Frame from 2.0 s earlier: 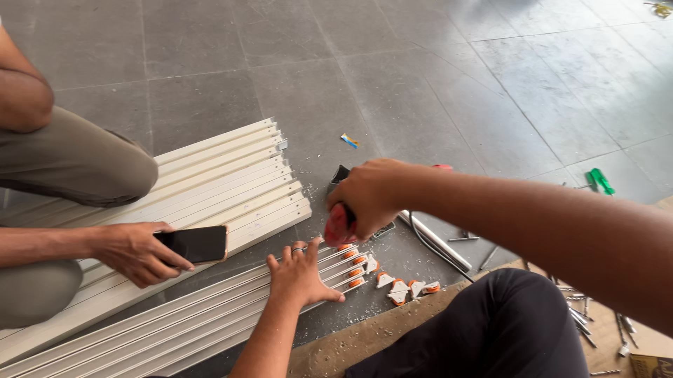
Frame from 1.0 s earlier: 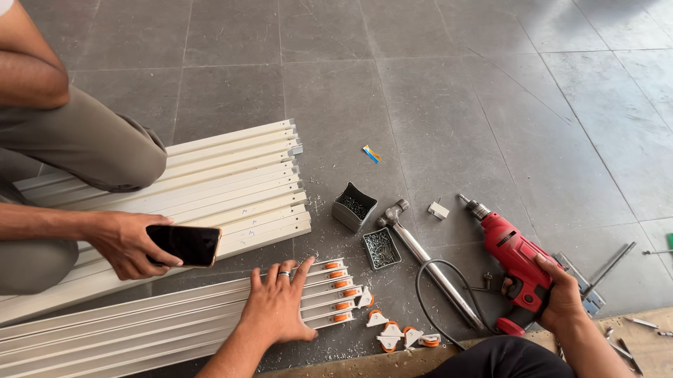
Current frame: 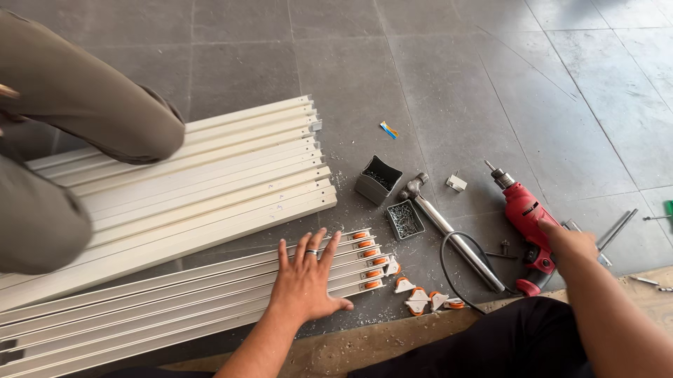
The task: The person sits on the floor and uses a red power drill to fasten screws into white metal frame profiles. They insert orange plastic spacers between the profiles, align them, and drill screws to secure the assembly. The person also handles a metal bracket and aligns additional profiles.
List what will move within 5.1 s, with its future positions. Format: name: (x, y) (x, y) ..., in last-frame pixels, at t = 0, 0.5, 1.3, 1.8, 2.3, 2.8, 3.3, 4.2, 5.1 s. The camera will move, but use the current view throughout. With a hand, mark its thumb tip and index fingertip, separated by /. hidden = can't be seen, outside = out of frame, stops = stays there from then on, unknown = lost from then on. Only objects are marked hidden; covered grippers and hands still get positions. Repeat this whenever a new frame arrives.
red power drill: (531, 223) (541, 206) (475, 218) (436, 240) (426, 234) (413, 244) (392, 249) (561, 204) (530, 220)
bundle of short white metal profiles: (179, 306) (179, 306) (179, 306) (179, 306) (179, 306) (179, 306) (179, 306) (179, 306) (201, 296)
left hand: (352, 312)/(333, 233) (358, 296)/(345, 228) (361, 299)/(340, 227) (361, 298)/(342, 228) (361, 299)/(342, 227) (361, 299)/(342, 228) (359, 298)/(342, 228) (357, 297)/(339, 227) (315, 314)/(313, 233)
right hand: (537, 217)/(573, 236) (568, 211)/(552, 222) (495, 243)/(481, 201) (444, 265)/(427, 216) (432, 257)/(420, 211) (447, 272)/(399, 229) (422, 269)/(381, 238) (591, 202)/(568, 188) (403, 249)/(417, 205)

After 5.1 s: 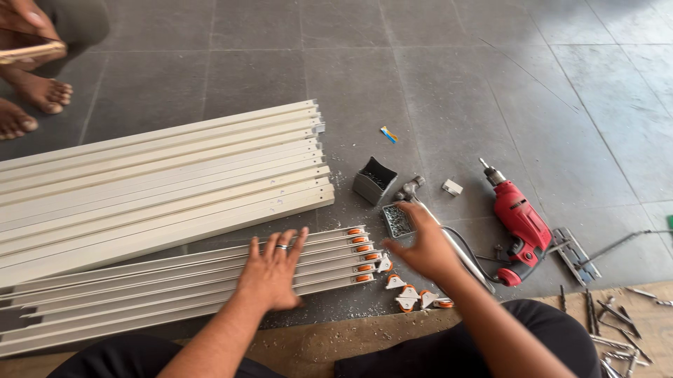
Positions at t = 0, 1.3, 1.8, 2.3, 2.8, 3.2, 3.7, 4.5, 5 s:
bundle of short white metal profiles: (195, 286) (215, 80) (144, 185) (162, 272) (183, 264) (146, 283) (168, 284) (159, 284) (159, 284)
left hand: (300, 305)/(301, 228) (247, 108)/(129, 14) (117, 138)/(9, 215) (73, 249)/(31, 325) (145, 246)/(82, 281) (273, 296)/(262, 223) (283, 297)/(286, 225) (277, 297)/(277, 229) (276, 297)/(276, 230)
right hand: (384, 244)/(398, 203) (274, 244)/(301, 208) (277, 287)/(299, 221) (281, 297)/(248, 237) (279, 288)/(247, 226) (343, 214)/(345, 198) (355, 239)/(357, 225) (347, 238)/(347, 234) (342, 241)/(343, 236)

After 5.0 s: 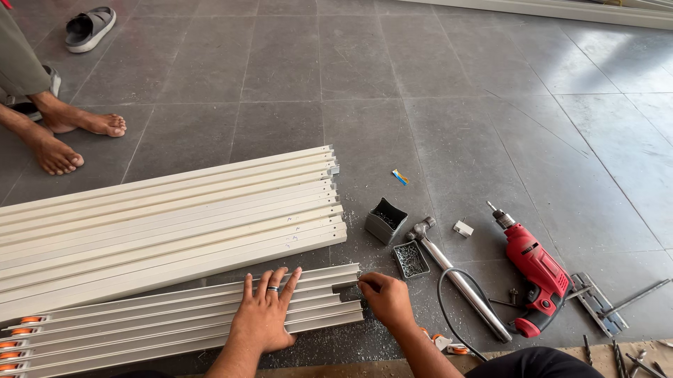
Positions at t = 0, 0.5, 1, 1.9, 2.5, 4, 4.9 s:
right hand: (361, 285)/(363, 281) (365, 284)/(363, 279) (363, 285)/(362, 281) (362, 284)/(362, 280) (361, 276)/(363, 271) (368, 274)/(369, 271) (372, 269)/(372, 264)

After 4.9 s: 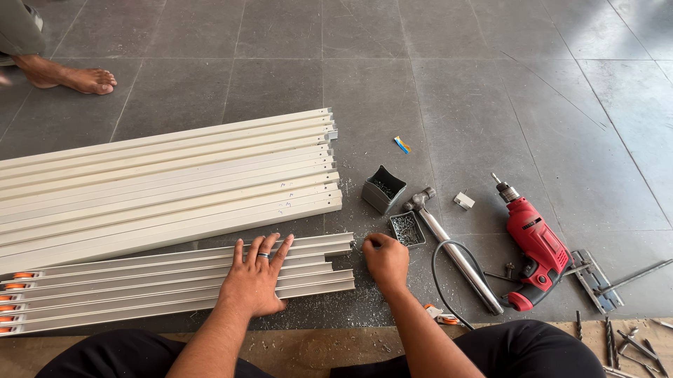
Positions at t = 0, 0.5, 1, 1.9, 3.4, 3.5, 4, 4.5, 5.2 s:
orange and white plastic roller: hidden hidden (396, 280) (394, 266) (347, 274) stops
orange and white plastic roller: hidden hidden (399, 296) hidden (373, 301) (369, 293) (368, 288) (363, 299) (375, 274)
right hand: (366, 239)/(367, 235) (358, 246)/(359, 242) (394, 218)/(395, 209) (388, 276)/(394, 260) (369, 307)/(384, 294) (370, 295)/(385, 293) (375, 280)/(384, 289) (367, 283)/(372, 288) (381, 275)/(373, 268)

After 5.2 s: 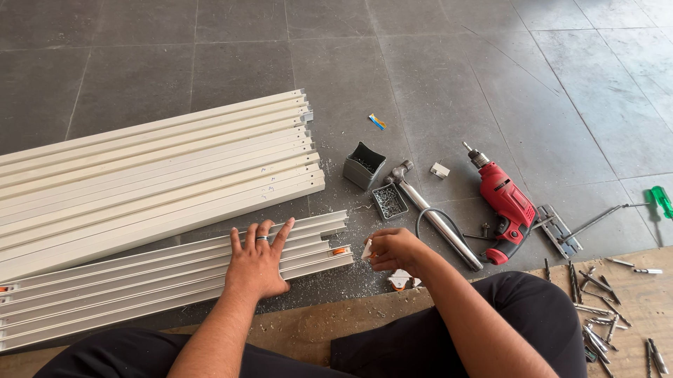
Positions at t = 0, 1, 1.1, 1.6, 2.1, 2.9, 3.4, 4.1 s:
orange and white plastic roller: (367, 249) (343, 261) stops
orange and white plastic roller: (401, 275) hidden hidden (353, 235) (339, 242) (336, 241) (327, 245) (327, 245)
orange and white plastic roller: (397, 283) (397, 283) (397, 283) (397, 283) (397, 283) (397, 283) (397, 283) (346, 234)
right hand: (373, 249)/(364, 243) (389, 274)/(391, 267) (396, 276)/(394, 272) (364, 232)/(358, 230) (349, 240)/(346, 239) (345, 239)/(343, 235) (382, 248)/(388, 237) (361, 233)/(360, 230)

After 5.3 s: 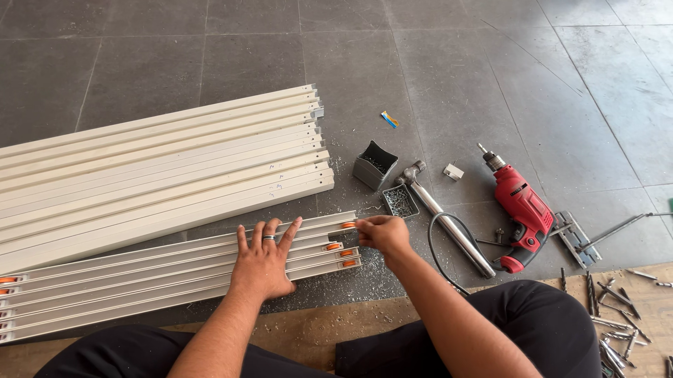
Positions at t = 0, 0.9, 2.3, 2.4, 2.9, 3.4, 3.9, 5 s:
orange and white plastic roller: hidden (379, 221) (348, 218) (348, 218) (348, 218) (348, 218) (348, 218) hidden
orange and white plastic roller: hidden hidden hidden hidden (353, 244) (337, 237) (322, 241) (318, 239)
right hand: (360, 222)/(359, 225) (377, 223)/(381, 219) (433, 279)/(430, 270) (423, 274)/(422, 267) (364, 240)/(362, 244) (348, 234)/(350, 243) (342, 241)/(337, 241) (541, 211)/(554, 239)

